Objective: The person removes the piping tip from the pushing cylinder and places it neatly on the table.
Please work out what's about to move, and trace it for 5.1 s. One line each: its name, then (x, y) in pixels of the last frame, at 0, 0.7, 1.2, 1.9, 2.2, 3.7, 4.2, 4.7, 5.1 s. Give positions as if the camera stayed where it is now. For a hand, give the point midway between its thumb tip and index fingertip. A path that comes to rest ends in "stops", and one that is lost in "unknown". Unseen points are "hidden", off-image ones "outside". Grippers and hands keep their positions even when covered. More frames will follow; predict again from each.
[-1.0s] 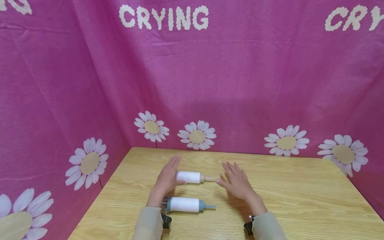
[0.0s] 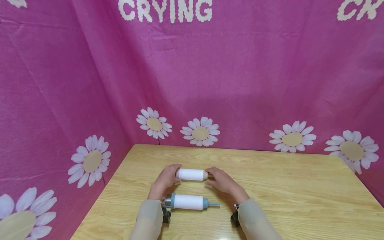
white piping cylinder with pink end: (190, 175) (191, 173) (194, 174) (211, 174) (223, 174) (234, 179) stops
pink piping tip: (211, 176) (213, 174) (220, 175) (237, 175) (248, 176) (261, 180) stops
pink screw ring: (206, 175) (207, 174) (212, 174) (228, 173) (239, 174) (251, 179) stops
left hand: (185, 171) (186, 171) (188, 170) (203, 169) (212, 169) (223, 174) stops
right hand: (207, 174) (208, 172) (212, 171) (228, 171) (239, 171) (250, 177) (249, 176) (253, 171) (250, 177)

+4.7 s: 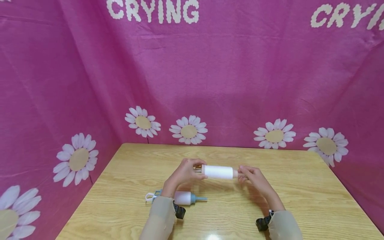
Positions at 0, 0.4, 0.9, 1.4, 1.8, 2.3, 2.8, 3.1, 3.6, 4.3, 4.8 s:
white piping cylinder with pink end: (218, 172) (218, 172) (217, 173) (219, 174) (218, 174) (217, 173) (217, 173) (216, 173) (214, 172) (214, 177) (211, 179)

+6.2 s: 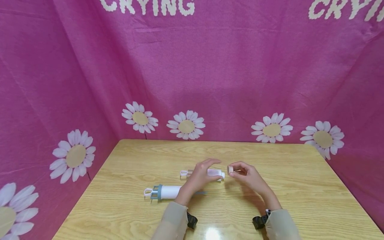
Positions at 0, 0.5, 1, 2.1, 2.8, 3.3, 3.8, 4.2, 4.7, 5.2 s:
pink piping tip: (237, 171) (233, 172) (232, 173) (222, 173) (222, 172) (222, 170) (228, 171) (233, 173) (244, 174) (247, 175)
pink screw ring: (230, 170) (227, 172) (226, 169) (225, 174) (228, 172) (234, 170) (246, 170) (259, 171) (271, 174) (273, 175)
left hand: (223, 167) (227, 169) (226, 166) (224, 171) (223, 169) (221, 169) (227, 170) (233, 171) (243, 172) (246, 173)
right hand: (230, 168) (228, 169) (234, 169) (230, 173) (227, 169) (233, 166) (245, 167) (258, 168) (270, 171) (272, 171)

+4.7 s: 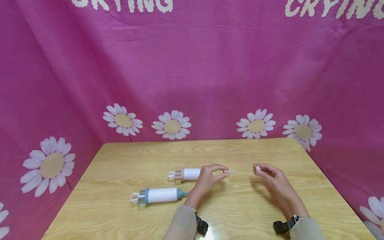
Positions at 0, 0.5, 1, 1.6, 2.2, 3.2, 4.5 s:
pink piping tip: (230, 171) (234, 172) (235, 173) (236, 174) (242, 175) (238, 176) hidden
left hand: (229, 170) (233, 170) (234, 171) (235, 172) (240, 174) (238, 175) (209, 167)
right hand: (256, 166) (257, 166) (257, 166) (258, 171) (259, 171) (258, 171) (223, 170)

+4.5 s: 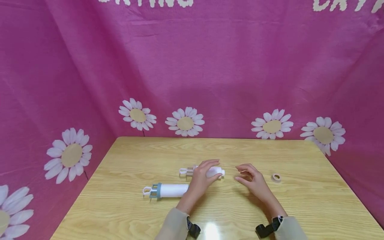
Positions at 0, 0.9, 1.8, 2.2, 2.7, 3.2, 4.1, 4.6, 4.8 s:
white piping cylinder with blue end: (172, 191) (172, 191) (176, 188) (190, 188) (209, 188) (218, 190) stops
blue piping tip with screw ring: (194, 191) (194, 191) (199, 188) (213, 188) (232, 190) (242, 191) (240, 189) stops
left hand: (222, 166) (173, 180) (171, 185) (183, 185) (200, 184) (208, 185) stops
right hand: (236, 170) (200, 184) (196, 185) (209, 185) (229, 186) (238, 187) (235, 187) (235, 185) (237, 182)

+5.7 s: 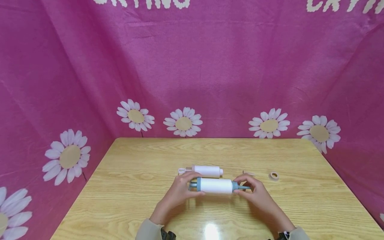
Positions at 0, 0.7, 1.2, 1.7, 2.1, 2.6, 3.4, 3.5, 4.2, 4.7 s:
white piping cylinder with blue end: (214, 185) (215, 186) (214, 186) (214, 185) (214, 186) (212, 185) (209, 188) (208, 189) (205, 191) (206, 192)
left hand: (206, 182) (206, 182) (205, 182) (205, 181) (204, 182) (204, 181) (201, 183) (201, 185) (198, 187) (205, 179)

